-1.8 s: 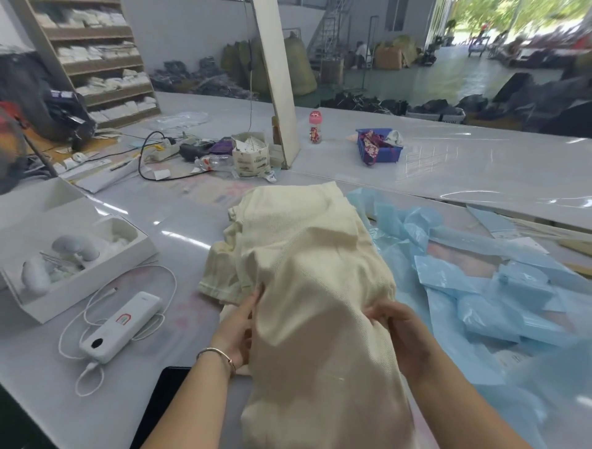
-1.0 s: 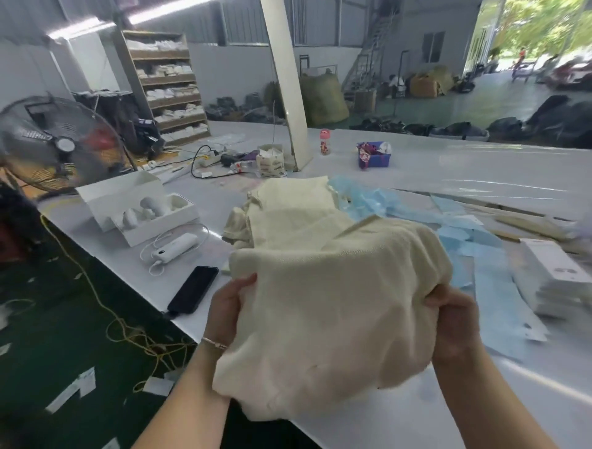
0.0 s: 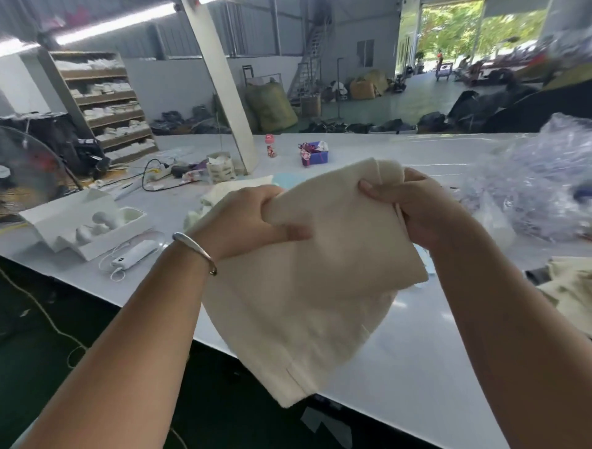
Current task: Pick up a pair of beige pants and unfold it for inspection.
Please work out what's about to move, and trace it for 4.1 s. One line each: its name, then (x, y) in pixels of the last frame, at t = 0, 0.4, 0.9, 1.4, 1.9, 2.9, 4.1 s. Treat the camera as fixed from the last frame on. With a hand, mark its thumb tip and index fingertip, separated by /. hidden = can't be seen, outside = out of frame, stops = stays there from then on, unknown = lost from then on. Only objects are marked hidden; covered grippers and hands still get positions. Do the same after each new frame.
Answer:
beige pants: (319, 273) (414, 285) (424, 242) (359, 327) (346, 326) (351, 311) (356, 314)
left hand: (316, 226)/(292, 213) (460, 183)/(461, 188) (366, 161)/(368, 170) (273, 293)/(271, 296) (324, 305)/(326, 293) (391, 297)/(392, 293) (390, 302)/(399, 301)
right hand: (363, 186)/(356, 179) (530, 192)/(526, 197) (499, 227)/(493, 233) (360, 320)/(375, 316) (416, 333)/(440, 320) (437, 328)/(438, 320) (454, 353)/(441, 328)

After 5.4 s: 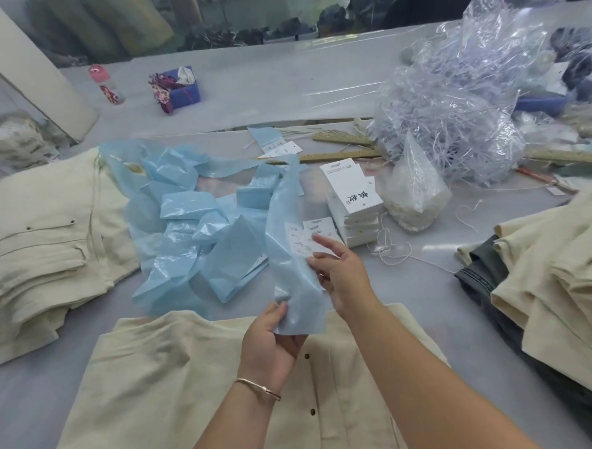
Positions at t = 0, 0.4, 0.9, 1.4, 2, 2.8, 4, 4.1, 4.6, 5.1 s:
light blue label backing strip: (291, 255) (280, 270) (282, 264) (284, 279) (244, 247) (301, 233) stops
small white size sticker: (300, 240) (293, 263) (295, 263) (292, 271) (320, 244) (275, 249) (286, 224) (263, 233) (278, 282) (215, 267)
white hang tag with black lettering: (322, 231) (322, 231) (322, 231) (322, 231) (322, 231) (322, 231) (339, 307) (334, 311) (335, 382) (352, 305)
left hand: (291, 303)/(304, 288) (276, 251)/(291, 255) (282, 251)/(290, 253) (279, 252)/(287, 256) (233, 243)/(235, 256) (275, 253)/(276, 259) (322, 288)/(290, 233) (311, 294)/(274, 245) (344, 378)/(289, 281) (265, 325)/(227, 277)
right hand: (308, 261)/(312, 236) (308, 282)/(294, 250) (297, 260)/(294, 246) (287, 264)/(289, 255) (331, 250)/(335, 235) (358, 267)/(356, 260) (345, 275)/(359, 240) (333, 312)/(352, 289) (319, 423)/(336, 388) (368, 309)/(388, 295)

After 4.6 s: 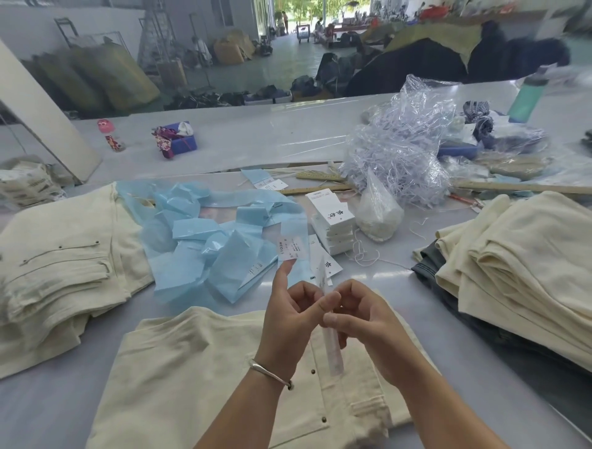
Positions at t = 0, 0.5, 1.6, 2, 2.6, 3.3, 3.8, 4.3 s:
small white size sticker: (291, 248) (245, 247) (254, 243) (303, 274) (328, 300) (319, 312) (322, 295) (331, 292)
white hang tag with black lettering: (330, 319) (337, 277) (303, 308) (349, 314) (331, 313) (323, 319) (323, 302) (331, 303)
left hand: (337, 296)/(296, 253) (279, 287)/(254, 253) (303, 284)/(265, 245) (296, 291)/(295, 286) (336, 318)/(321, 309) (338, 322)/(306, 319) (324, 312)/(290, 272) (336, 312)/(307, 266)
right hand: (324, 320)/(332, 308) (349, 275)/(360, 263) (308, 321)/(305, 272) (351, 318)/(349, 284) (338, 344)/(337, 281) (321, 346)/(331, 289) (319, 323)/(335, 271) (334, 294)/(342, 271)

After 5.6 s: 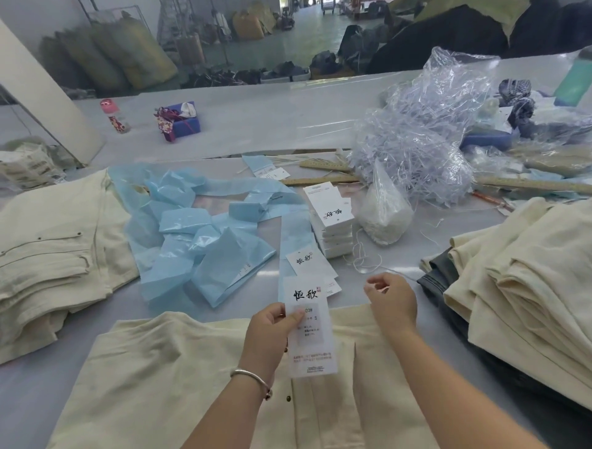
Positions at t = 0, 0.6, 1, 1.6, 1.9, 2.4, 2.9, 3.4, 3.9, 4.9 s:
small white size sticker: (310, 324) (303, 317) (314, 308) (292, 340) (285, 351) (253, 371) (272, 380) hidden hidden hidden
white hang tag with black lettering: (310, 327) (304, 321) (323, 308) (309, 326) (302, 334) (273, 347) (286, 360) (299, 359) (355, 351) (383, 373)
thin white tag string: (393, 271) (374, 263) (337, 293) (316, 299) (304, 303) (281, 311) (288, 316) (303, 327) (366, 296) (345, 433)
left hand: (301, 313)/(306, 312) (298, 303)/(308, 301) (308, 304)/(329, 300) (286, 322)/(302, 323) (286, 331)/(299, 336) (261, 353)/(260, 320) (275, 348)/(289, 327) (299, 328)/(301, 330) (357, 298)/(361, 300) (339, 438)/(330, 448)
right hand: (369, 285)/(367, 282) (357, 259)/(357, 264) (328, 300)/(329, 284) (288, 331)/(280, 335) (286, 335)/(276, 322) (292, 314)/(291, 324) (294, 314)/(295, 325) (300, 328)/(300, 335) (370, 303)/(367, 284) (355, 426)/(354, 432)

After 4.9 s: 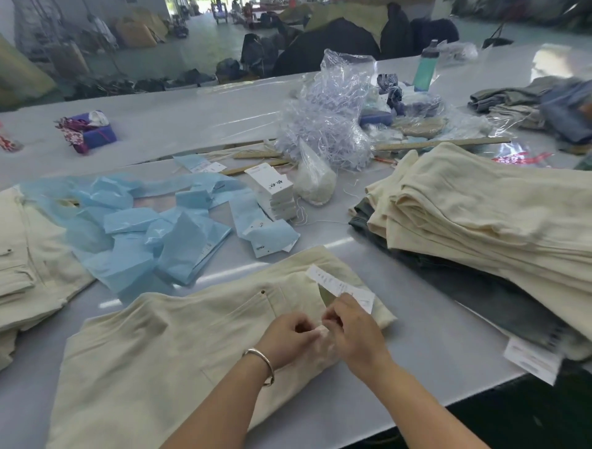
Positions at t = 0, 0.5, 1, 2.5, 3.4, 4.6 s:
white hang tag with black lettering: (340, 288) (340, 288) (340, 288) (358, 339) (386, 357) (368, 350)
thin white tag string: (321, 323) (317, 328) (313, 330) (327, 315) (346, 326) (349, 313)
left hand: (318, 333)/(313, 336) (310, 339)/(310, 337) (310, 333)/(309, 335) (319, 306)/(320, 306) (342, 321)/(345, 323) (349, 310)/(348, 314)
right hand: (326, 317)/(327, 320) (325, 340)/(321, 339) (316, 336)/(314, 331) (357, 320)/(345, 314) (360, 353)/(362, 348) (351, 312)/(354, 306)

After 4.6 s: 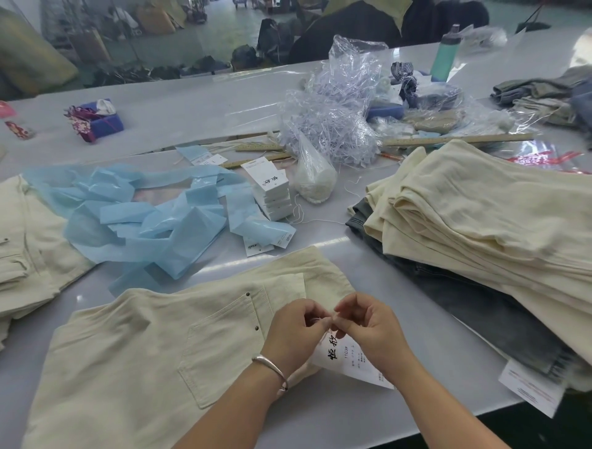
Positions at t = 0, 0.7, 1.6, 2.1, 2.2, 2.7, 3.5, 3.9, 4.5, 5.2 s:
beige pants: (190, 352) (190, 352) (216, 366) (221, 363) (252, 322) outside outside (442, 173) hidden hidden
beige pants: (28, 241) (28, 241) (28, 241) (28, 241) (28, 241) (28, 241) (28, 241) (28, 241) (28, 241) outside
white hang tag with black lettering: (352, 358) (359, 356) hidden hidden hidden outside hidden hidden hidden hidden
left hand: (331, 317)/(331, 321) (318, 313)/(312, 316) (84, 418)/(55, 428) (130, 381)/(119, 365) (170, 338)/(157, 327) (506, 55)/(467, 77) (482, 217)/(479, 213) (228, 257)/(240, 258) outside outside
right hand: (333, 319)/(337, 313) (327, 310)/(324, 302) (220, 328)/(227, 296) (286, 328)/(302, 297) (331, 309)/(354, 278) outside (535, 225)/(524, 214) (280, 246)/(291, 244) outside (1, 259)/outside

